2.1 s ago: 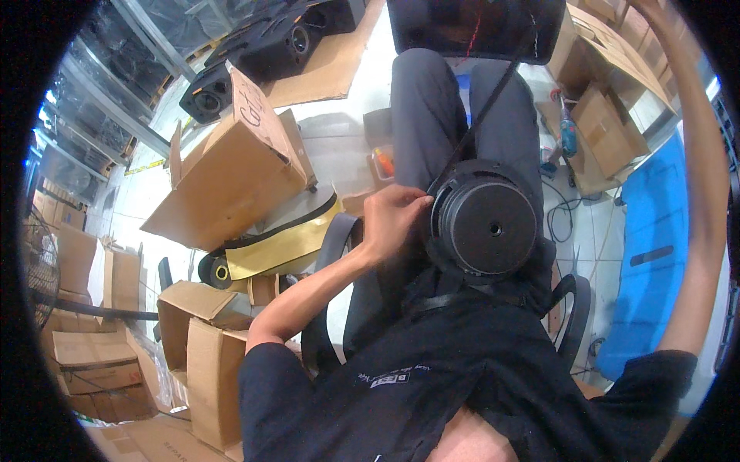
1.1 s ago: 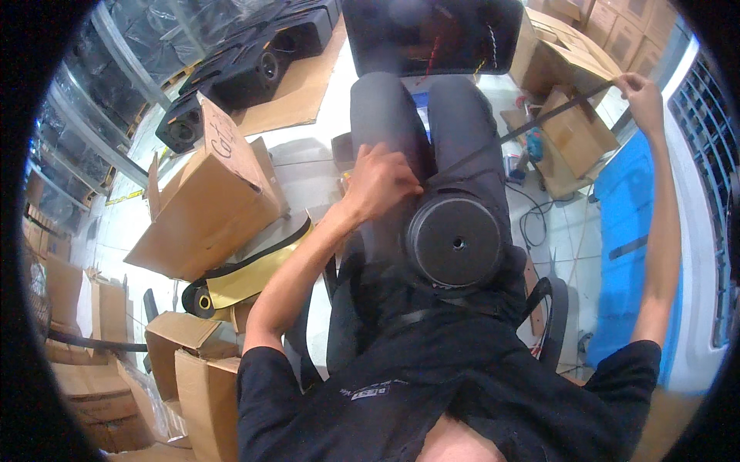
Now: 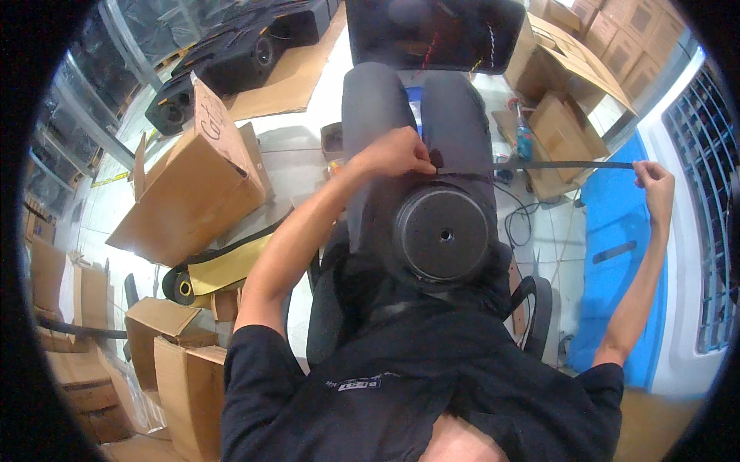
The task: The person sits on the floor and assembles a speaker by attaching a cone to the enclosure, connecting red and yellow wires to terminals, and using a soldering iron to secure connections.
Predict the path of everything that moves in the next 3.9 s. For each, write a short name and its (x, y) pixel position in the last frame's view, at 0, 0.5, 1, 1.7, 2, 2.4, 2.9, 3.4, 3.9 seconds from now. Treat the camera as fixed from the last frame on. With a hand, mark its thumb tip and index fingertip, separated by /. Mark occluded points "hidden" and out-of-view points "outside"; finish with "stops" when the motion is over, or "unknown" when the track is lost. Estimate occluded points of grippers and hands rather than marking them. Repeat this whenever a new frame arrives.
black round speaker driver: (444, 229) (437, 234) (426, 232) (430, 234) (428, 233) (429, 234) (440, 229) (473, 213) (444, 214)
black foam gasket strip: (536, 165) (534, 207) (527, 239) (519, 265) (510, 279) (505, 282) (528, 272) (547, 159) (493, 120)
left hand: (430, 172)/(422, 165) (443, 176)/(422, 170) (452, 184)/(420, 172) (471, 196)/(490, 108) (474, 203)/(505, 122) (482, 221)/(516, 150) (399, 268)/(481, 247) (454, 274)/(475, 182) (467, 266)/(441, 192)
right hand: (634, 162)/(635, 168) (615, 237)/(615, 241) (587, 289)/(586, 294) (553, 328)/(557, 331) (528, 350)/(532, 351) (521, 352)/(524, 349) (568, 322)/(572, 325) (630, 193)/(629, 202) (577, 81)/(582, 86)

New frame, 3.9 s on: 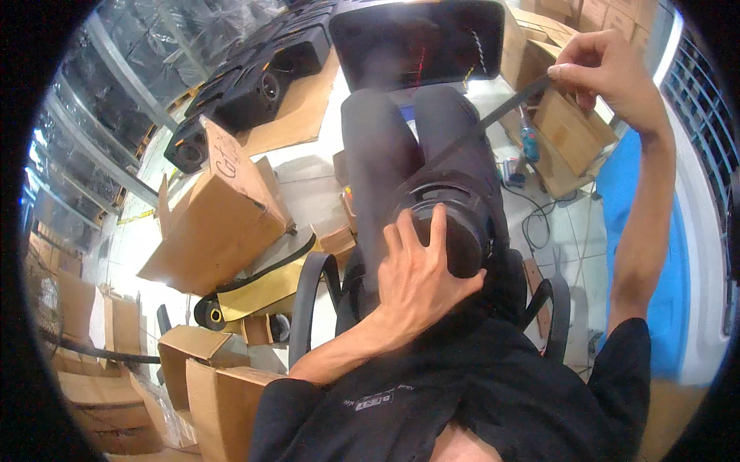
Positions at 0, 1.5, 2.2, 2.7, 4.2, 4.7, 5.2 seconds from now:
black round speaker driver: (445, 228) (442, 233) (441, 235) stops
black foam gasket strip: (476, 129) (486, 156) (494, 178) (503, 193) (501, 222) (494, 232) (490, 239)
left hand: (474, 276)/(438, 207) (410, 183)/(404, 180) (432, 178)/(411, 178) (452, 177)/(437, 177) (475, 195)/(459, 114) (480, 201)/(473, 116) (484, 213)/(513, 139)
right hand: (552, 73)/(561, 76) (554, 136)/(558, 143) (555, 178)/(557, 184) (550, 212)/(551, 218) (521, 246)/(525, 256) (502, 258)/(506, 268) (492, 258)/(492, 265)

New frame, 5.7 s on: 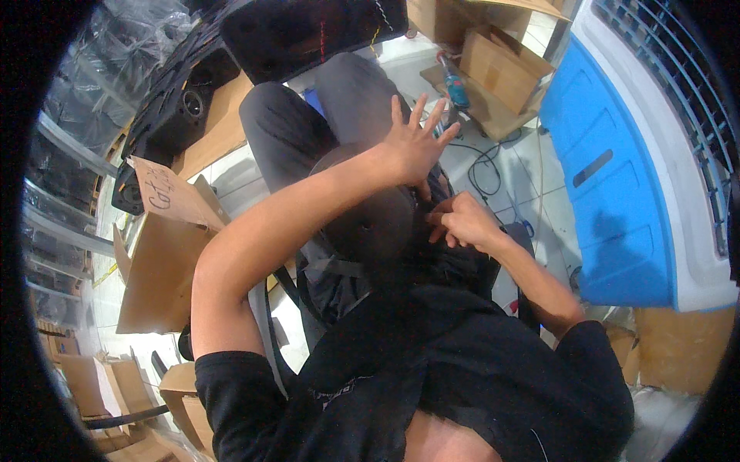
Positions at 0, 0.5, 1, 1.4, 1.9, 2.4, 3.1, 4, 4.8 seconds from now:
black round speaker driver: (372, 219) (376, 222) (375, 223) (374, 219) (379, 222) (376, 222) (370, 222) (353, 200) outside
left hand: (419, 195)/(458, 121) (420, 205)/(449, 127) (420, 204)/(443, 128) stops
right hand: (436, 220)/(431, 223) (432, 221)/(428, 224) (437, 224)/(426, 227) (432, 222)/(432, 224) (431, 222)/(437, 225) (435, 229)/(436, 223) (429, 228)/(439, 223) (449, 225)/(453, 219) (409, 38)/(415, 50)

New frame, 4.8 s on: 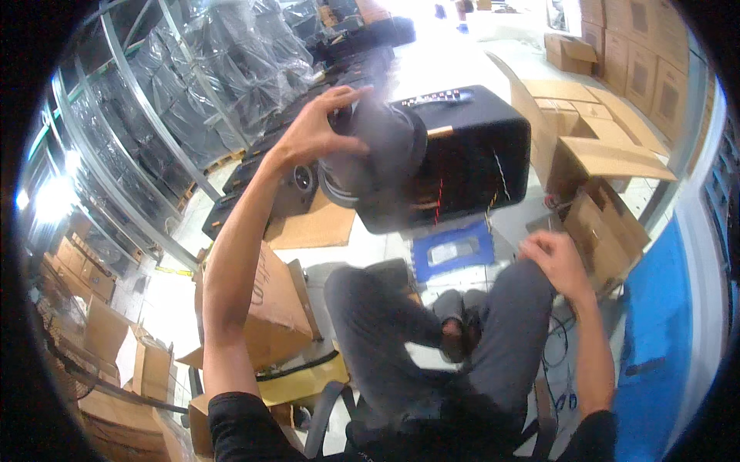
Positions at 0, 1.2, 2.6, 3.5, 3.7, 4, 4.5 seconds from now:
black round speaker driver: (370, 150) (396, 114) stops
left hand: (357, 156)/(374, 89) (398, 87)/(379, 67) (380, 121)/(410, 80) (399, 105)/(398, 77) (398, 106)/(395, 79) (401, 103)/(395, 77) (400, 94)/(384, 69)
right hand: (522, 245)/(525, 252) (569, 265)/(568, 265) (567, 260)/(566, 261) (569, 257)/(566, 259) (569, 257)/(567, 260) (569, 257)/(568, 260) (562, 246)/(563, 248)

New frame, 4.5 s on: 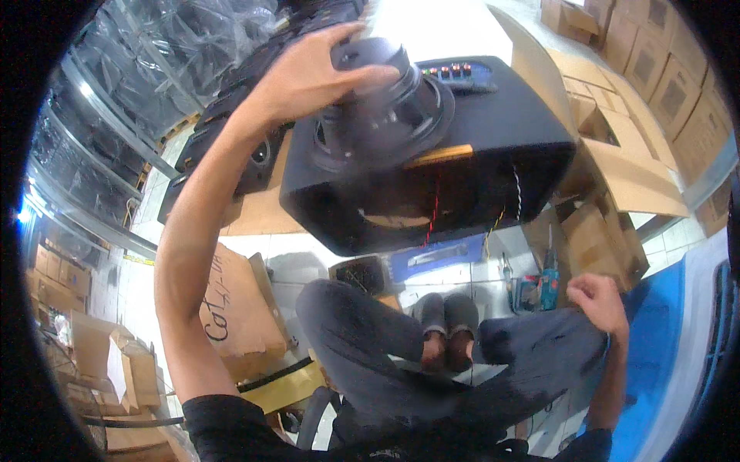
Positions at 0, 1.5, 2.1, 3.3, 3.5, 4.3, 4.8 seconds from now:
red and black twisted wire: (432, 219) (432, 219) (432, 219) (451, 233) (462, 266) (438, 236) (419, 219)
yellow and black twisted wire: (495, 226) (468, 241) (491, 223) hidden hidden hidden (464, 233)
left hand: (384, 74)/(357, 27) (467, 249)/(460, 248) (464, 251)/(457, 248) (450, 244)/(456, 233) (458, 273)/(463, 231) (445, 252)/(443, 239) (414, 234)/(413, 225)
right hand: (570, 289)/(569, 288) (478, 237)/(478, 234) (540, 171)/(536, 179) (479, 229)/(477, 228) (479, 250)/(478, 247) (478, 237)/(479, 230) (411, 146)/(402, 123)

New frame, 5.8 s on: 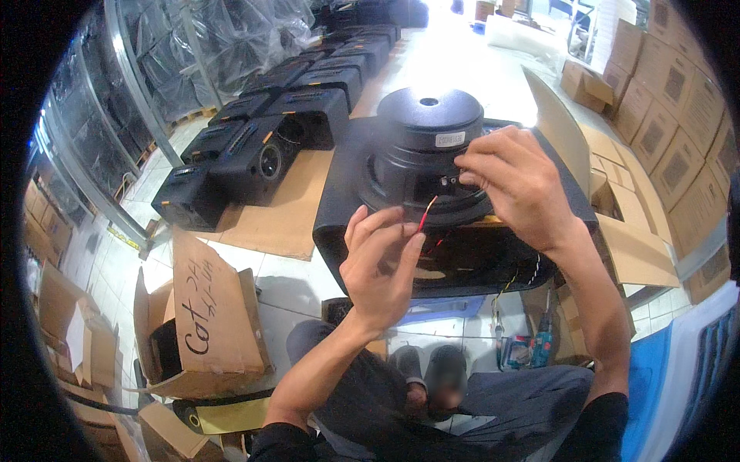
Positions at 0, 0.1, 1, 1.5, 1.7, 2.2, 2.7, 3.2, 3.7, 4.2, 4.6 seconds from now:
red and black twisted wire: (422, 224) (421, 224) (429, 228) (446, 234) (435, 222) (414, 207) (411, 187) (418, 193) (423, 198) stops
left hand: (416, 237)/(410, 226) (416, 237)/(409, 226) (422, 243)/(418, 232) (447, 248)/(435, 245) (451, 229)/(429, 221) (430, 217)/(405, 193) (423, 194)/(416, 191) (432, 200)/(424, 196) (434, 204)/(426, 198) (431, 209)/(421, 197) (435, 209)/(426, 203)
right hand: (473, 178)/(473, 166) (473, 181)/(471, 170) (480, 229)/(476, 206) (462, 218)/(460, 211) (462, 196)/(454, 185) (457, 223)/(448, 215) (456, 170)/(453, 163) (465, 180)/(467, 173) (459, 207)/(451, 182) (458, 167)/(463, 157) (481, 162)/(472, 151)

